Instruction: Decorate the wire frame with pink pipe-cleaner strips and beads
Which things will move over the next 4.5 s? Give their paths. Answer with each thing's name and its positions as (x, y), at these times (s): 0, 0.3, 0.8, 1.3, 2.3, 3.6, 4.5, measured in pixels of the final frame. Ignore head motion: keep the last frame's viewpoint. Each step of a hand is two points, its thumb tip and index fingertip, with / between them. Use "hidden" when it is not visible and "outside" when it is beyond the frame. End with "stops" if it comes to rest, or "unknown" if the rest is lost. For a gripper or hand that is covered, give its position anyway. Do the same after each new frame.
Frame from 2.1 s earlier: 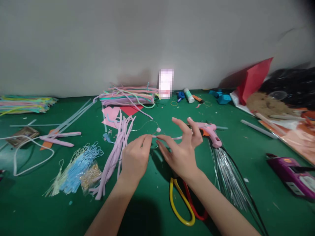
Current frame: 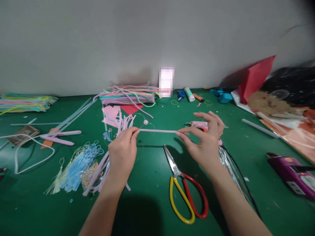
pink pipe-cleaner strip: (161, 131) (161, 130) (161, 130) (162, 133) (159, 123) (173, 141) (173, 141)
pink hot glue gun: (204, 127) (204, 127) (204, 127) (204, 127) (206, 128) (191, 128) (190, 129)
left hand: (137, 132)/(140, 130) (135, 132)/(138, 130) (134, 131)/(137, 130) (135, 131)/(138, 130) (138, 132)/(146, 127) (142, 137)/(152, 137) (142, 138)/(154, 138)
right hand: (178, 132)/(180, 133) (181, 130)/(182, 131) (184, 130)/(185, 130) (188, 132)/(190, 132) (209, 134)/(218, 136) (187, 138)/(193, 141) (187, 138)/(196, 142)

